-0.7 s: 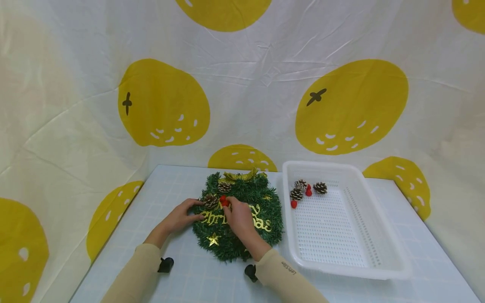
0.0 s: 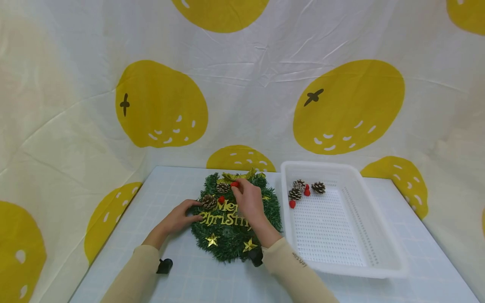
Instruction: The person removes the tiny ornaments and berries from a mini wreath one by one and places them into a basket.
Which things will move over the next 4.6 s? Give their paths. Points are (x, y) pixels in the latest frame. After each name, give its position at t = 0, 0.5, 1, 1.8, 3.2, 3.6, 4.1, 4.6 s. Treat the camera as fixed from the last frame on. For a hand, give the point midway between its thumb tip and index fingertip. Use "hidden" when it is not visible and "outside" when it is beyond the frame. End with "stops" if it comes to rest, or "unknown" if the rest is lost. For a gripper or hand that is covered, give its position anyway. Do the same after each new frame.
small red berry ornament: (234, 184) (246, 173) (266, 159) (296, 156) hidden (316, 204) stops
right hand: (231, 185) (244, 172) (265, 158) (298, 154) (313, 176) (310, 172) (294, 162) (274, 164)

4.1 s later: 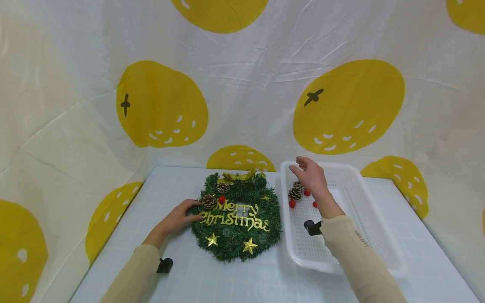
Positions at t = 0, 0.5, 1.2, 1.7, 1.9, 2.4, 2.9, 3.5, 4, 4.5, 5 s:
right hand: (294, 162) (274, 164) (255, 166) (236, 173) (231, 177) (225, 188) (221, 196) (219, 200) (218, 200) stops

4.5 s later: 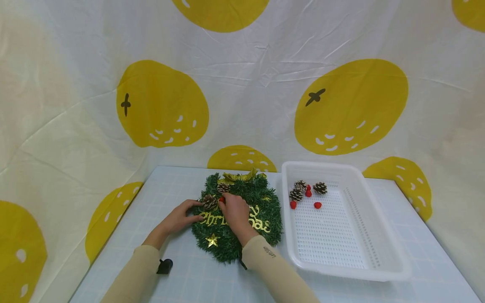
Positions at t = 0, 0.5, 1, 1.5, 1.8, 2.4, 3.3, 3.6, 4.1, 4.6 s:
small red berry ornament: (221, 199) (220, 199) (223, 196) (231, 183) (243, 170) (276, 153) (309, 162) (312, 168) (311, 174) (309, 177)
right hand: (218, 201) (217, 204) (219, 197) (226, 183) (239, 168) (272, 152) (308, 160) (313, 167) (311, 174) (308, 177)

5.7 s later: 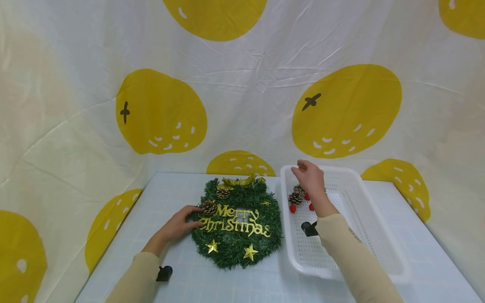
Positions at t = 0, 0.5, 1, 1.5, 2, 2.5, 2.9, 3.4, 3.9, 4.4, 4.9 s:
right hand: (296, 165) (274, 161) (257, 162) (242, 169) (233, 176) (226, 184) (221, 189) (217, 196) (213, 200) (210, 204) (208, 206)

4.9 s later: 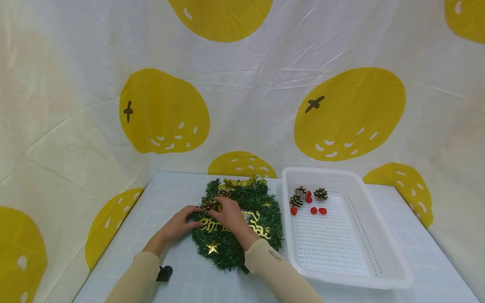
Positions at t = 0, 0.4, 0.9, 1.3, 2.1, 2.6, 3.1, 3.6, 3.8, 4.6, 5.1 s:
white-tipped pine cone: (211, 206) (210, 207) (210, 207) (209, 207) (209, 207) (213, 199) (226, 182) (248, 163) (257, 156) (292, 157) (305, 164)
right hand: (209, 207) (207, 207) (207, 209) (206, 208) (205, 208) (209, 199) (223, 180) (244, 162) (253, 156) (290, 156) (303, 163)

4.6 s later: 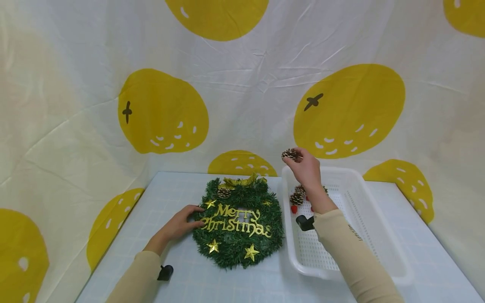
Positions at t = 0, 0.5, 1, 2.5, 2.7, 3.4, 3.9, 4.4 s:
white-tipped pine cone: (291, 155) (304, 162) (311, 171) (314, 182) (314, 181) (314, 183) (311, 186) hidden
right hand: (289, 154) (303, 161) (311, 170) (315, 182) (315, 182) (316, 183) (314, 175) (304, 167)

